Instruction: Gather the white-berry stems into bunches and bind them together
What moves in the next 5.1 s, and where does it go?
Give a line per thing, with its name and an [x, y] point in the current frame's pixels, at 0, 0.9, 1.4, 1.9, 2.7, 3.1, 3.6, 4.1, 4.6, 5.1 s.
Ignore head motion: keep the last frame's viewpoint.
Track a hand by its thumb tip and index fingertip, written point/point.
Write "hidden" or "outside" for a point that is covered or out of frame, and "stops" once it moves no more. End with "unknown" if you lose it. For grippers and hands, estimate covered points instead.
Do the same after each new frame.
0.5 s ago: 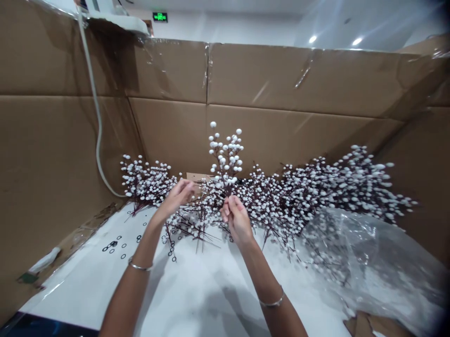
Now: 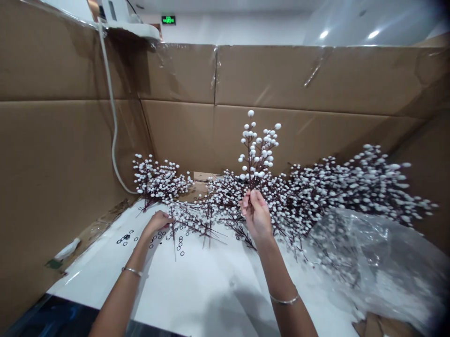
bunch of white-berry stems: [257, 157] [222, 169] [220, 165] [264, 154] [248, 156] [219, 170] [211, 170] [249, 164] [268, 157] [254, 162]
white-berry stem: [174, 227] [195, 166] hidden hidden hidden hidden hidden hidden hidden hidden
white-berry stem: [195, 226] [195, 226] [195, 226] [187, 240] [170, 183] [182, 184] [196, 177] hidden hidden hidden
white-berry stem: hidden hidden hidden hidden hidden hidden hidden [186, 221] [182, 218] [196, 170]
left hand: [180, 220]/[172, 219] [201, 183]/[194, 178] [214, 173]/[207, 167] [179, 227]/[185, 223] [168, 184]/[176, 186] [183, 182]/[189, 185] [194, 173]/[204, 176] [185, 202]/[181, 203] [181, 206]/[177, 211] [206, 193]/[200, 197]
right hand: [252, 191]/[248, 196] [225, 199]/[220, 206] [230, 198]/[226, 206] [259, 189]/[255, 196] [248, 192]/[243, 199] [229, 198]/[225, 207] [224, 202]/[219, 210] [248, 192]/[243, 200] [261, 190]/[254, 198] [249, 193]/[243, 200]

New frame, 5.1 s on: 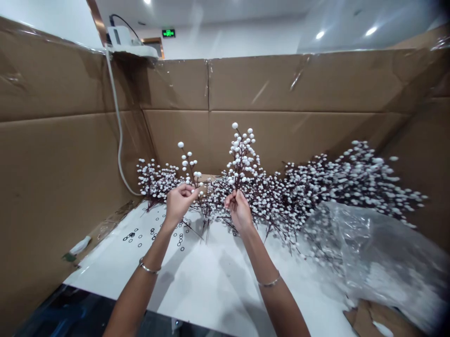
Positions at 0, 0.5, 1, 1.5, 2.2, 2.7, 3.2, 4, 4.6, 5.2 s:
bunch of white-berry stems: [242, 161] [230, 164] [238, 160] [227, 162] [221, 159] [210, 158] [241, 149] [262, 146] [231, 161] [226, 162]
white-berry stem: [189, 170] [207, 165] [213, 162] hidden hidden hidden hidden hidden hidden hidden
white-berry stem: [186, 223] [186, 223] [186, 223] [186, 223] [186, 223] [186, 223] [186, 223] [162, 222] [155, 168] [189, 150]
left hand: [200, 190]/[195, 195] [218, 182]/[212, 186] [220, 189]/[216, 185] [224, 194]/[223, 195] [225, 199]/[231, 192] [220, 195]/[227, 194] [191, 197]/[191, 202] [171, 221]/[169, 225] [199, 185]/[195, 185] [209, 178]/[199, 172]
right hand: [238, 189]/[234, 197] [230, 191]/[225, 197] [233, 191]/[231, 198] [228, 192]/[226, 197] [222, 194]/[222, 194] [219, 197]/[216, 192] [227, 193]/[228, 196] [242, 189]/[240, 192] [226, 194]/[225, 197] [225, 195]/[224, 199]

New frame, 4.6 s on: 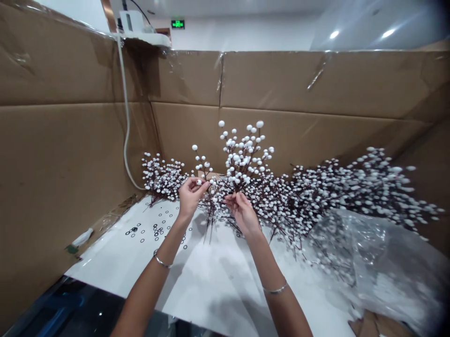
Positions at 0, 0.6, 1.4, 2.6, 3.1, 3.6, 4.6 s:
bunch of white-berry stems: [243, 161] [238, 162] [227, 163] [282, 147] [304, 144] [316, 144] [330, 145]
white-berry stem: [202, 170] [229, 152] [216, 151] hidden hidden hidden hidden
left hand: [209, 184]/[203, 183] [220, 178]/[209, 170] [230, 195]/[224, 196] [207, 201]/[205, 208] [205, 202]/[203, 194] [193, 193]/[194, 197] [199, 187]/[201, 187]
right hand: [236, 194]/[234, 198] [235, 196]/[233, 200] [232, 196]/[233, 201] [260, 191]/[260, 195] [275, 189]/[272, 194] [285, 189]/[281, 194] [297, 189]/[293, 194]

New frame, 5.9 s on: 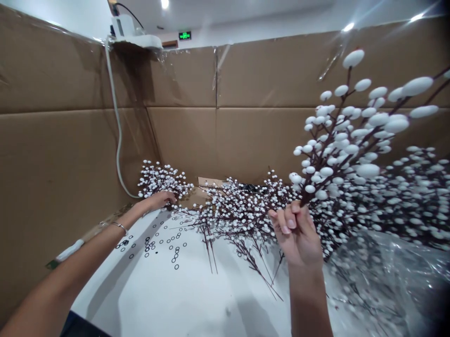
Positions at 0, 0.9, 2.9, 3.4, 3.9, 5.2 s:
bunch of white-berry stems: [342, 145] [336, 145] [132, 218] [136, 202] [149, 177] [155, 185]
left hand: [167, 200]/[175, 203] [165, 203]/[165, 205] unknown
right hand: [300, 207]/[295, 213] [300, 206]/[294, 212] [165, 217]/[170, 223] [167, 207]/[172, 214] [174, 191]/[176, 199] [178, 200]/[182, 208]

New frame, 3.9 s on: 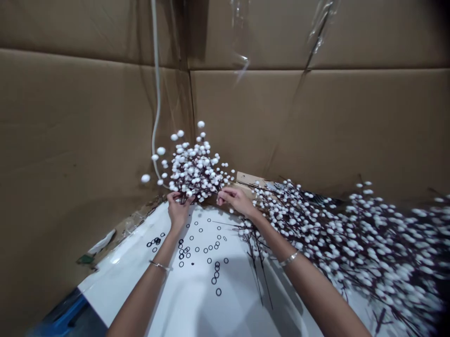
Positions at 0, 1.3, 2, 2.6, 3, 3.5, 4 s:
bunch of white-berry stems: [188, 168] [194, 180] [200, 174] [199, 174] [199, 173] [199, 171] [232, 128]
left hand: [191, 195]/[181, 193] [189, 196]/[178, 197] [200, 209]/[195, 203] [208, 207]/[202, 200] [203, 203]/[200, 200] [201, 204]/[200, 201] [221, 221]/[224, 218]
right hand: [219, 193]/[220, 203] [223, 204]/[224, 214] [226, 200]/[228, 210] [226, 200]/[227, 209] [227, 198]/[228, 208] [232, 201]/[235, 211] [252, 182]/[248, 190]

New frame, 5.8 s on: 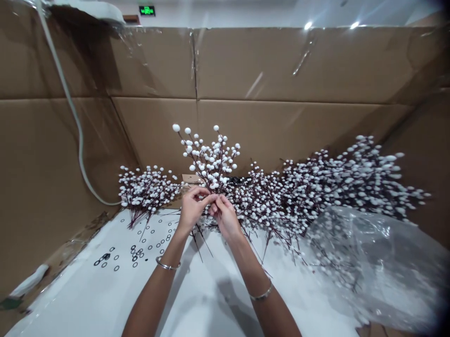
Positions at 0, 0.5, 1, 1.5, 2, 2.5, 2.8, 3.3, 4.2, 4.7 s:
bunch of white-berry stems: [213, 164] [195, 163] [188, 164] [273, 143] [278, 138] [279, 139] [282, 137] [255, 146] [221, 159] [216, 157]
white-berry stem: hidden hidden hidden hidden [162, 189] [184, 179] [200, 171] [198, 157] [193, 151] [189, 146]
left hand: [216, 195]/[210, 195] [207, 201]/[216, 199] [204, 208]/[210, 203] [185, 207]/[185, 206] [173, 196]/[171, 194] unknown
right hand: [216, 197]/[217, 202] [207, 202]/[204, 207] [202, 208]/[201, 218] [249, 186]/[245, 195] [252, 186]/[247, 195] [252, 185]/[248, 195] [254, 186]/[250, 194] [238, 187]/[233, 194] [215, 195]/[210, 202] [216, 196]/[212, 204]

